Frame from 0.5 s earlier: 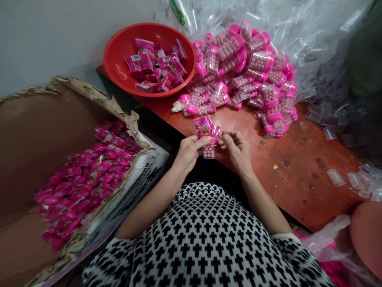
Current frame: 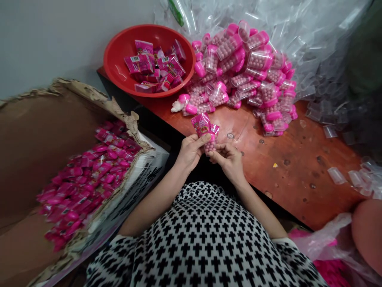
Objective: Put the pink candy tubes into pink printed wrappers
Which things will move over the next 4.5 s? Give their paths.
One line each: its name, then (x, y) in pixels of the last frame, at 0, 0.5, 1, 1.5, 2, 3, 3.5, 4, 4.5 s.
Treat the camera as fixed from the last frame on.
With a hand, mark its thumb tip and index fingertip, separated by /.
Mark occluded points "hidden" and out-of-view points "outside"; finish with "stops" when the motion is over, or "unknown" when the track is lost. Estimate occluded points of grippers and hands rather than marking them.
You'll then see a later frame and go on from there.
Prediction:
pink-capped candy tube: (209, 144) (211, 145) (209, 151) (209, 149) (212, 148) (213, 147) (206, 144) (157, 137) hidden
pink printed wrapper: (202, 125) (202, 127) (202, 131) (201, 129) (209, 129) (212, 130) (202, 131) (146, 132) hidden
left hand: (212, 135)/(210, 139) (213, 136)/(212, 140) (215, 140)/(214, 143) (213, 135)/(213, 139) (217, 138)/(216, 143) (217, 140)/(216, 147) (211, 143)/(211, 148) (152, 141)/(164, 139) (215, 137)/(214, 130)
right hand: (209, 153)/(213, 149) (212, 150)/(213, 150) (211, 153)/(213, 154) (210, 153)/(213, 154) (213, 152)/(216, 152) (216, 151)/(217, 153) (213, 152)/(214, 145) (182, 147)/(188, 143) (227, 138)/(227, 141)

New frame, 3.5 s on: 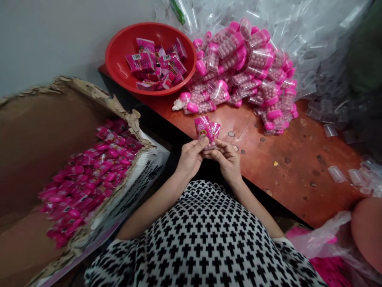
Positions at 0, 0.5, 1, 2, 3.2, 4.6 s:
pink-capped candy tube: (207, 142) (160, 133) hidden hidden hidden hidden
pink printed wrapper: (204, 129) (149, 128) hidden hidden hidden hidden
pink-capped candy tube: (201, 107) (201, 107) (201, 107) (198, 107) (205, 142) (209, 137)
pink printed wrapper: hidden (212, 131) (212, 131) (198, 134) (193, 128) (203, 117)
left hand: (212, 141)/(212, 145) (155, 137)/(166, 136) (216, 136)/(215, 128) (202, 136)/(201, 139) (193, 124)/(195, 128) (213, 128)/(208, 136)
right hand: (214, 149)/(215, 143) (184, 143)/(190, 141) (229, 135)/(228, 139) (204, 109)/(200, 106) (205, 144)/(212, 142) (209, 142)/(214, 140)

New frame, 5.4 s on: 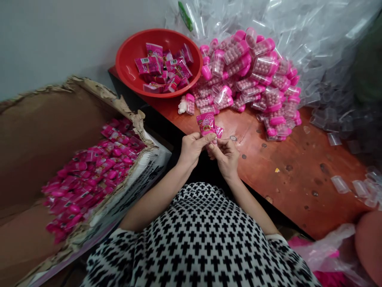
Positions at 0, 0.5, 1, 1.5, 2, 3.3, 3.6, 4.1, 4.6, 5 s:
pink printed wrapper: (206, 124) (207, 127) (208, 131) (203, 135) hidden hidden hidden hidden hidden hidden
pink-capped candy tube: hidden hidden hidden hidden (208, 111) (208, 111) (208, 111) (208, 111) (208, 111) (197, 101)
pink printed wrapper: hidden hidden hidden hidden (212, 135) (212, 135) (213, 133) (212, 131) (189, 139) (174, 136)
left hand: (216, 134)/(212, 141) (215, 136)/(212, 143) (216, 141)/(213, 150) (214, 146)/(213, 148) (195, 135)/(194, 123) (184, 106)/(184, 100) (209, 134)/(210, 125) (213, 136)/(215, 130) (199, 138)/(199, 141) (179, 130)/(179, 132)
right hand: (210, 145)/(215, 144) (211, 147)/(216, 145) (212, 147)/(217, 147) (211, 148)/(216, 147) (230, 135)/(230, 140) (220, 140)/(222, 143) (225, 138)/(226, 141) (219, 132)/(225, 126) (194, 115)/(200, 112) (197, 106)/(198, 107)

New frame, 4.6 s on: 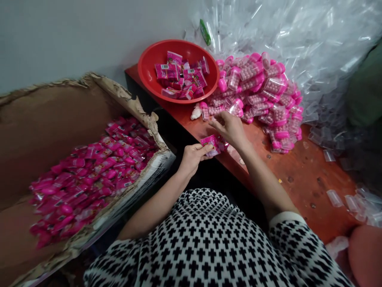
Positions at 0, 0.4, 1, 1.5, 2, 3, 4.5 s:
pink-capped candy tube: (218, 120) (211, 110) (217, 148) (221, 146) (222, 143) hidden hidden
pink printed wrapper: (209, 146) (192, 141) (206, 134) (218, 128) (228, 128) hidden hidden
pink printed wrapper: hidden hidden hidden hidden hidden (226, 141) (204, 138)
left hand: (215, 145)/(212, 148) (194, 135)/(193, 138) (208, 131)/(207, 135) (223, 132)/(220, 138) (231, 137)/(225, 143) (219, 139)/(216, 130) (204, 131)/(202, 136)
right hand: (210, 123)/(214, 121) (212, 115)/(212, 116) (220, 154)/(219, 152) (223, 151)/(222, 149) (225, 147)/(224, 147) (241, 143)/(241, 145) (231, 109)/(242, 104)

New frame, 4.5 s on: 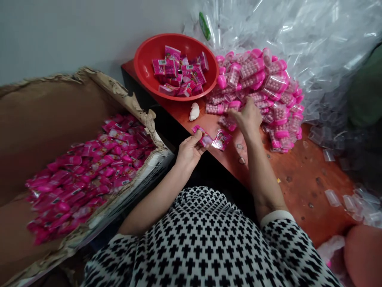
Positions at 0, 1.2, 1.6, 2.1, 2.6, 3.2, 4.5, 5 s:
pink-capped candy tube: (240, 112) (225, 146) (224, 145) (225, 146) (224, 148) (225, 148) (218, 149) hidden
pink printed wrapper: (202, 136) (216, 130) (217, 129) (220, 128) (221, 126) (223, 130) (212, 138) hidden
left hand: (202, 130)/(201, 134) (220, 129)/(217, 134) (227, 135)/(221, 139) (229, 137)/(223, 143) (228, 137)/(222, 143) (230, 141)/(224, 149) (224, 151)/(222, 155) (212, 140)/(209, 126)
right hand: (230, 107)/(241, 102) (223, 152)/(227, 147) (220, 152)/(232, 141) (223, 151)/(233, 139) (222, 152)/(231, 138) (224, 151)/(235, 138) (219, 152)/(223, 144) (241, 142)/(241, 142)

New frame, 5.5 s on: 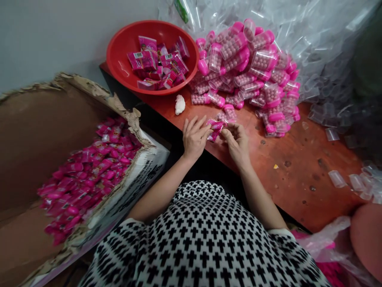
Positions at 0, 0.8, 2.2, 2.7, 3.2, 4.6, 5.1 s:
pink-capped candy tube: (230, 113) (230, 114) (213, 142) (210, 140) (214, 155) (210, 142) (208, 144)
pink printed wrapper: (214, 129) (202, 140) (204, 120) (203, 120) (213, 134) (203, 124) (204, 130)
left hand: (213, 131)/(214, 127) (203, 136)/(199, 142) (214, 132)/(210, 140) (215, 130)/(212, 139) (225, 150)/(217, 158) (209, 133)/(209, 139) (214, 140)/(213, 144)
right hand: (222, 130)/(226, 127) (225, 116)/(233, 112) (219, 142)/(214, 143) (214, 143)/(213, 141) (216, 127)/(220, 132) (210, 147)/(217, 146) (210, 144)/(218, 143)

